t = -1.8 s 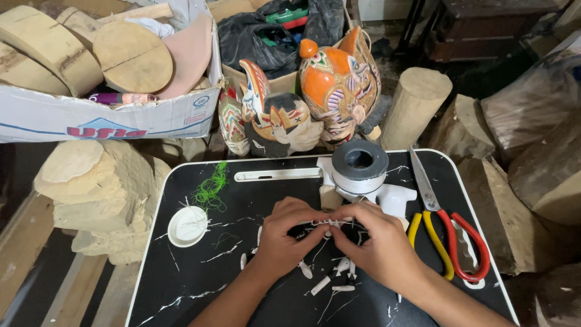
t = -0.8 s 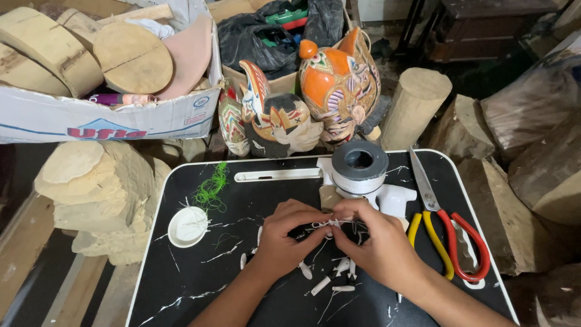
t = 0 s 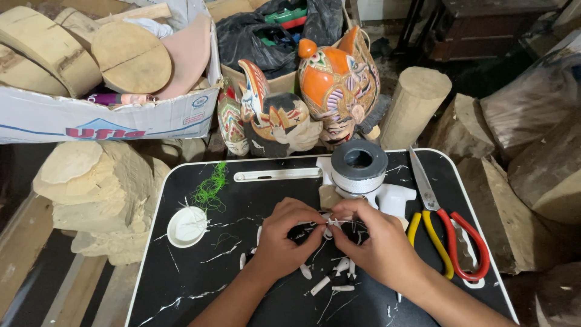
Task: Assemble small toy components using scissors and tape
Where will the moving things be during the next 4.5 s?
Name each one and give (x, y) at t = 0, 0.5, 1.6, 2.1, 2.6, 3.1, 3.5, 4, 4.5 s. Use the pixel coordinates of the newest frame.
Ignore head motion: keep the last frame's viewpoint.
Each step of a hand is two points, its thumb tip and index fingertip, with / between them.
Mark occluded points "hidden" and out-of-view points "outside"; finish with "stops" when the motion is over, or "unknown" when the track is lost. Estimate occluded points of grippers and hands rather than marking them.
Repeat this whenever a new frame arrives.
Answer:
right hand: (333, 231)/(336, 210) (333, 230)/(334, 215) (335, 228)/(334, 217) (339, 224)/(338, 215) (337, 226)/(337, 216) (340, 224)/(340, 213) stops

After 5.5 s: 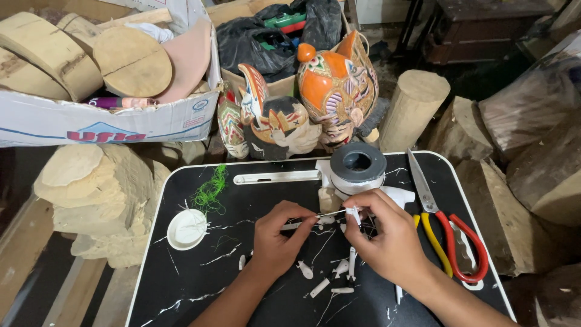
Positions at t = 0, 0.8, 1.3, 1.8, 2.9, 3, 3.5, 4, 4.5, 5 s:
small white toy parts threaded on string: (334, 213) (324, 220) (325, 219) (329, 221) (331, 219) (330, 221) (332, 227) (331, 230) (332, 233) (325, 235)
left hand: (314, 218)/(314, 216) (317, 219)/(316, 217) (314, 219)/(316, 223) (309, 218)/(310, 218) (299, 213)/(302, 215) (299, 214)/(303, 215) (301, 215)/(305, 218) (300, 215)/(305, 217) (338, 247)/(333, 208) (335, 235)/(329, 231)
right hand: (349, 215)/(345, 206) (336, 223)/(332, 218) (341, 218)/(335, 215) (338, 224)/(333, 208) (343, 228)/(348, 228) (345, 231)/(343, 228) (350, 229)/(354, 231) (347, 233)/(346, 232) (342, 232)/(345, 235) (338, 233)/(341, 236)

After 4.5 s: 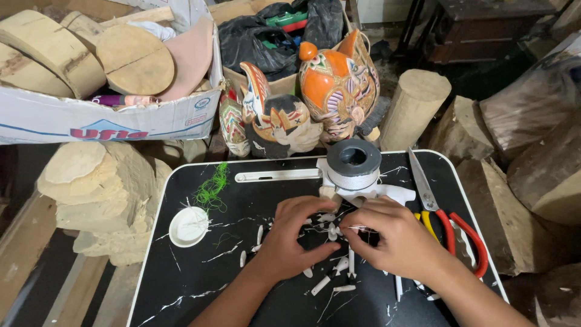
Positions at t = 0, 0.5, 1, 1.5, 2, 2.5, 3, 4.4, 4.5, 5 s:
scissors with red and yellow handles: (438, 221) (438, 221) (438, 221) (438, 221) (438, 221) (438, 221) (438, 221) (447, 202) (447, 194) (428, 231)
small white toy parts threaded on string: (333, 231) (326, 233) (314, 231) (308, 231) (303, 226) (297, 221) (301, 231) (301, 228) stops
left hand: (338, 244)/(333, 206) (336, 233)/(330, 229) (328, 228)/(326, 225) (322, 227)/(319, 221) (311, 220)/(312, 218) (304, 219)/(317, 211) (323, 221)/(321, 214) (319, 220)/(318, 217) (319, 220)/(318, 217) (316, 216)/(315, 214)
right hand: (343, 230)/(346, 233) (338, 231)/(342, 233) (351, 225)/(357, 227) (360, 223)/(361, 227) (359, 209)/(364, 209) (362, 207)/(367, 206) (366, 223)/(362, 217) (434, 216)/(461, 205) (443, 211)/(454, 191) (431, 275)/(407, 231)

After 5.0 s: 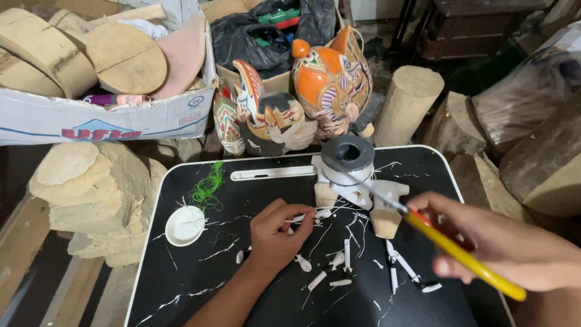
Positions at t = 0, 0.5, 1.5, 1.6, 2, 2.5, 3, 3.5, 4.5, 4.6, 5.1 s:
scissors with red and yellow handles: (422, 224) (437, 256) (419, 244) (420, 243) (417, 242) (417, 241) (418, 243) (415, 242) stops
right hand: (425, 268)/(402, 226) (473, 287)/(425, 276) (438, 251)/(397, 245) (438, 251)/(393, 234) (435, 253)/(386, 241) (439, 254)/(397, 255) (449, 257)/(412, 266) (448, 248)/(421, 273) (439, 248)/(419, 273) (437, 249)/(417, 271) (441, 259)/(400, 262)

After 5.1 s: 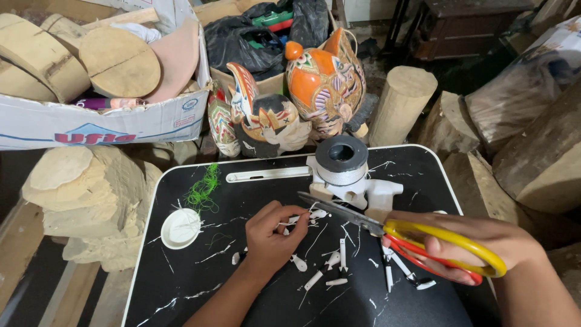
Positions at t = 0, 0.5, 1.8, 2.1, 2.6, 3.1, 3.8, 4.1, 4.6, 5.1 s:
scissors with red and yellow handles: (399, 234) (400, 234) (402, 232) (402, 233) (407, 230) (401, 232) (394, 234) (392, 233) (389, 233) (380, 226)
small white toy parts threaded on string: (290, 223) (290, 223) (288, 223) (287, 223) (283, 222) (283, 222) (284, 222) (284, 222) (284, 222) (279, 219)
right hand: (431, 253)/(393, 258) (433, 244)/(408, 267) (436, 246)/(398, 261) (435, 249)/(401, 258) (438, 246)/(403, 254) (438, 241)/(409, 263) (423, 245)/(407, 262) (420, 251)/(379, 252) (431, 239)/(395, 261) (435, 225)/(358, 250)

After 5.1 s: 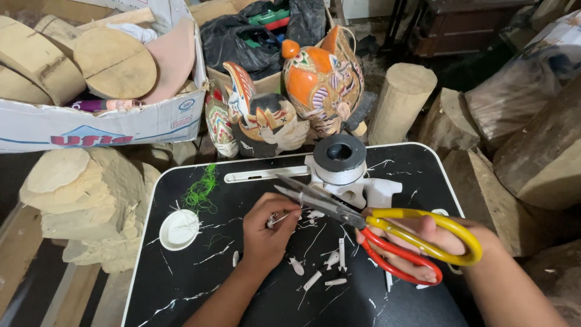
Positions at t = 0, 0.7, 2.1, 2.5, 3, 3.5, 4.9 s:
left hand: (299, 211)/(299, 207) (296, 220)/(293, 227) (301, 213)/(300, 213) (302, 215)/(299, 216) (305, 216)/(302, 219) (306, 215)/(304, 217) (310, 217)/(305, 219)
right hand: (431, 226)/(355, 251) (417, 231)/(415, 280) (417, 220)/(351, 253) (413, 220)/(381, 271) (412, 219)/(364, 269) (415, 217)/(349, 251) (420, 217)/(352, 250)

